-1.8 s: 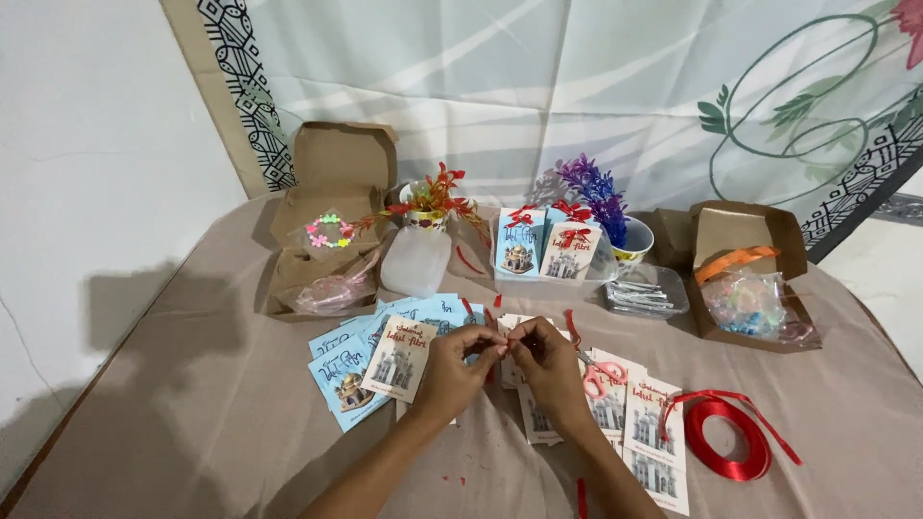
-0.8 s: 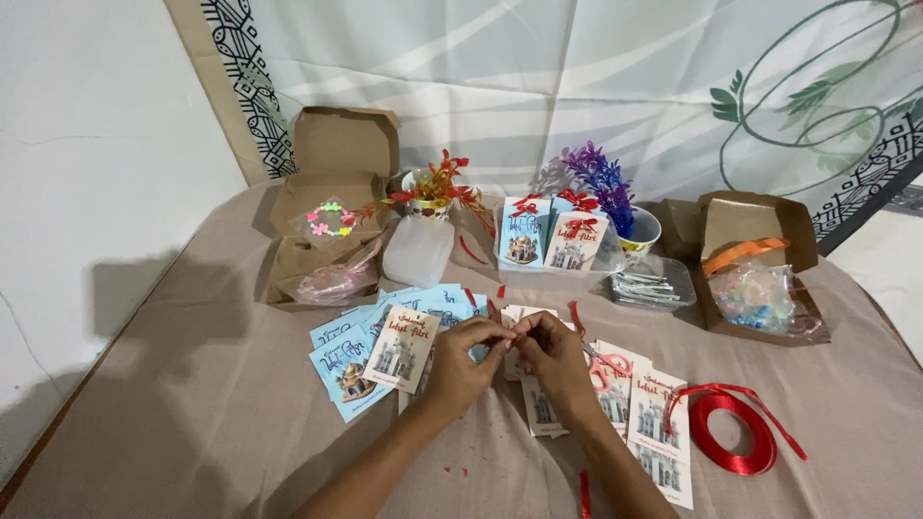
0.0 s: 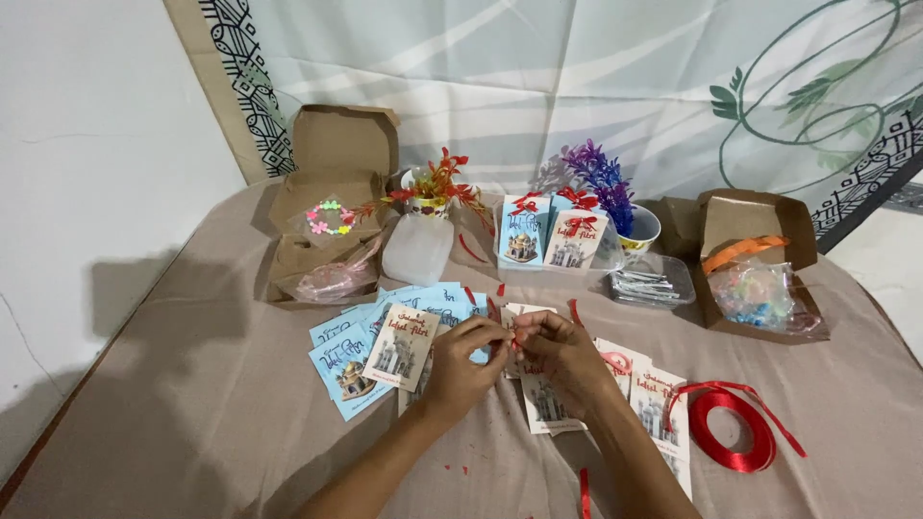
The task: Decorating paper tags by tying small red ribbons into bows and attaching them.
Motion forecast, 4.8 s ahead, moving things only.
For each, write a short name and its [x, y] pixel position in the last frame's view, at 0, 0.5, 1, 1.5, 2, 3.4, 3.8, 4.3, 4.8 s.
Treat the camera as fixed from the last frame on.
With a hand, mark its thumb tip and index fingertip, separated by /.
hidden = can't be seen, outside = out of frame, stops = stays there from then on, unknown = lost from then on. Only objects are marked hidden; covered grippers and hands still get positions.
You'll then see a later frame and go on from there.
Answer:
left hand: [508, 338]/[517, 337] [510, 344]/[518, 342] [506, 336]/[514, 330] [504, 331]/[511, 329] [503, 332]/[510, 327] [504, 330]/[509, 335] [501, 326]/[506, 330] [496, 325]/[499, 328] [488, 323]/[489, 324]
right hand: [517, 336]/[512, 322] [519, 344]/[505, 331] [512, 337]/[509, 336] stops

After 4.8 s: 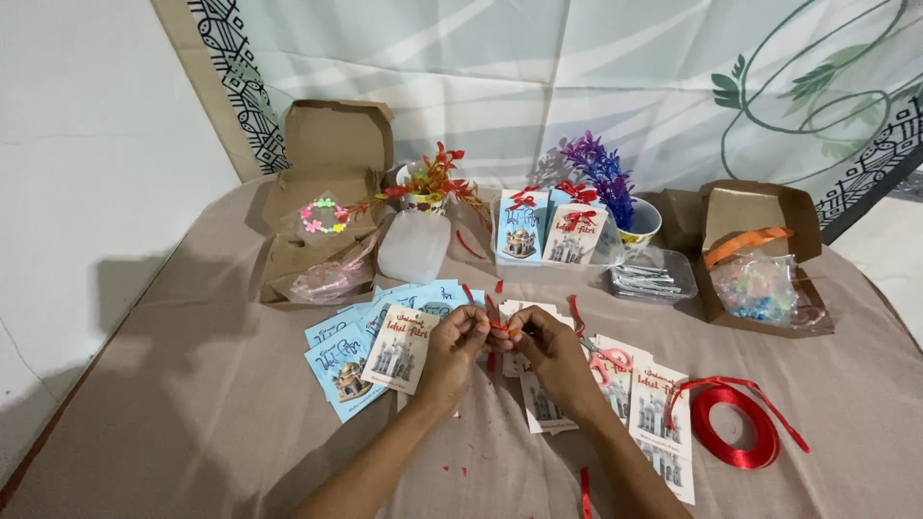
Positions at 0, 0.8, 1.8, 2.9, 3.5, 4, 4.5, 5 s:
left hand: [486, 320]/[488, 321] [482, 314]/[483, 315] [487, 315]/[487, 317] [501, 328]/[486, 300] [498, 326]/[480, 306] [497, 326]/[477, 308] [507, 335]/[489, 307] [509, 337]/[497, 306]

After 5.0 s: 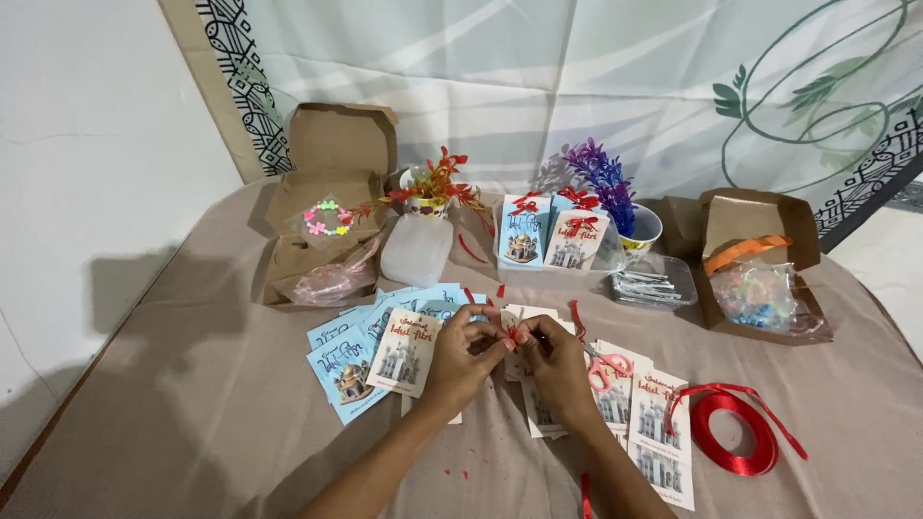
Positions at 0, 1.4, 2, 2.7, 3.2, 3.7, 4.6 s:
left hand: [511, 342]/[499, 311] [503, 328]/[486, 314] [506, 340]/[499, 321] [501, 334]/[497, 326] [501, 336]/[498, 330] [505, 333]/[499, 328] [501, 326]/[492, 315]
right hand: [519, 332]/[514, 340] [512, 342]/[516, 321] [511, 334]/[508, 328] [524, 332]/[522, 318] [514, 338]/[516, 319] [512, 337]/[509, 333] [514, 337]/[511, 338]

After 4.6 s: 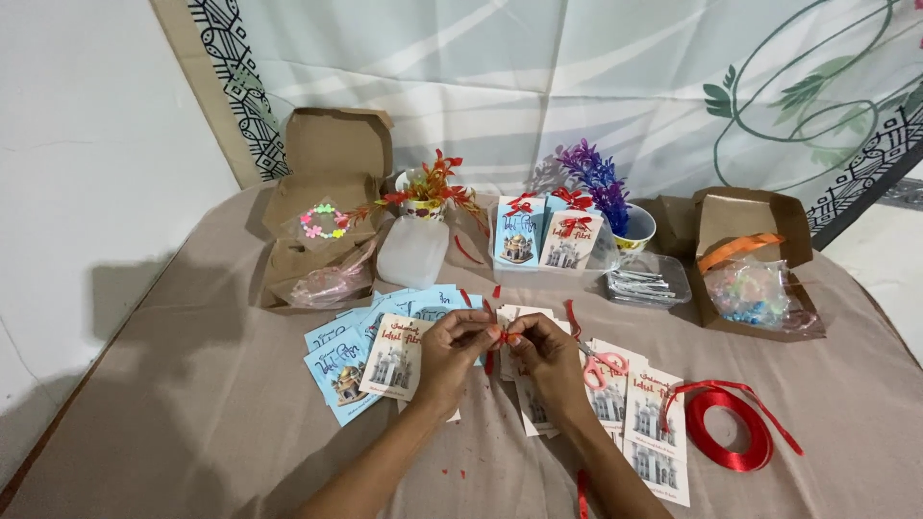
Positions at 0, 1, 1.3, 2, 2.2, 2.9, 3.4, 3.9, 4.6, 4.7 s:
small red ribbon bow: [505, 337] [505, 332] [504, 331] [502, 336] [502, 336] [501, 326] [507, 330] [506, 333] [544, 410] [531, 403]
left hand: [497, 326]/[488, 315] [505, 335]/[492, 314] [502, 332]/[489, 318] [497, 332]/[499, 327] [497, 330]/[498, 328] [495, 329]/[490, 315] [506, 337]/[501, 321] [503, 336]/[498, 321] [543, 400]/[546, 398] [535, 376]/[535, 371]
right hand: [510, 337]/[507, 337] [505, 339]/[523, 321] [510, 334]/[516, 312] [509, 336]/[502, 337] [508, 338]/[502, 339] [521, 331]/[515, 319] [508, 340]/[516, 316] [532, 326]/[537, 296] [658, 297]/[653, 283] [665, 280]/[651, 270]

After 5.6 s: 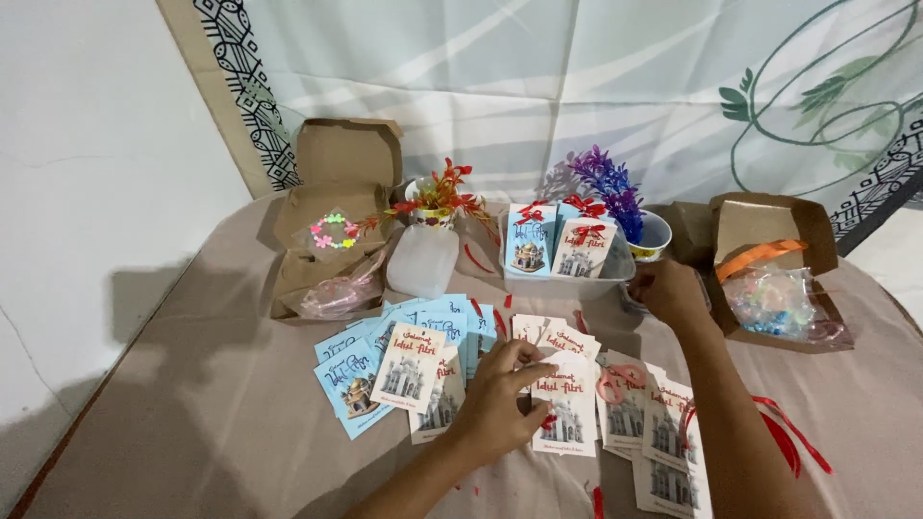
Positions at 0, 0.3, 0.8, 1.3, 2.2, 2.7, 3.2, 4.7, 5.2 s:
small red ribbon bow: [548, 421] [548, 421] [548, 421] [549, 421] [509, 315] [511, 317] [506, 319] [510, 328] [513, 329]
small white adhesive tape strip: hidden [647, 286] [677, 269] [600, 305] [515, 328] [516, 325] [500, 312] [509, 314] [514, 311]
left hand: [553, 402]/[556, 365] [540, 390]/[557, 363] [526, 368]/[535, 351] [538, 424]/[538, 425] [511, 332]/[508, 322] [509, 326]/[512, 320] [499, 317]/[505, 320] [510, 329]/[502, 322] [517, 330]/[499, 330]
right hand: [648, 291]/[630, 288] [666, 276]/[652, 270] [677, 242]/[677, 242] [601, 293]/[600, 276] [517, 334]/[525, 316] [516, 326]/[526, 315] [507, 335]/[515, 316] [509, 333]/[506, 317] [514, 326]/[513, 309]

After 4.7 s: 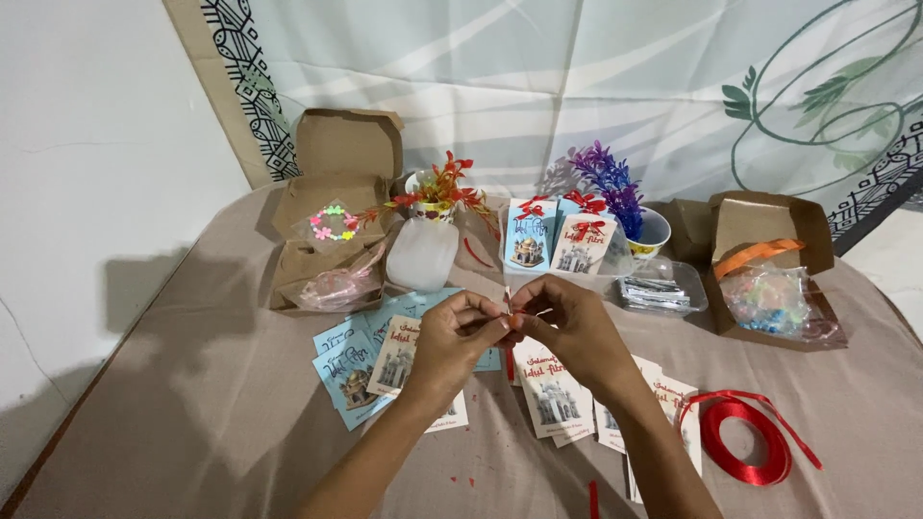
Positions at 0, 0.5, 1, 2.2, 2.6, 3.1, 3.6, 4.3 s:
small red ribbon bow: [509, 320] [512, 321] [517, 329] [522, 324] [533, 317] [559, 303] [557, 308] hidden
small white adhesive tape strip: [508, 307] [512, 304] [514, 304] [518, 301] [534, 296] hidden hidden hidden
cream Idul Fitri paper envelope tag: [554, 391] [554, 391] [554, 391] [554, 391] [554, 391] [561, 377] [564, 305] [570, 304]
left hand: [508, 322]/[500, 315] [515, 323]/[497, 323] [522, 327]/[511, 321] [517, 323]/[511, 309] [520, 330]/[516, 306] [539, 370]/[508, 307] [532, 281]/[529, 258] [544, 267]/[549, 266]
right hand: [507, 325]/[504, 309] [513, 318]/[512, 302] [515, 318]/[517, 310] [512, 310]/[507, 317] [532, 309]/[533, 312] [571, 287]/[567, 293] [554, 298]/[550, 303] [573, 284]/[559, 286]

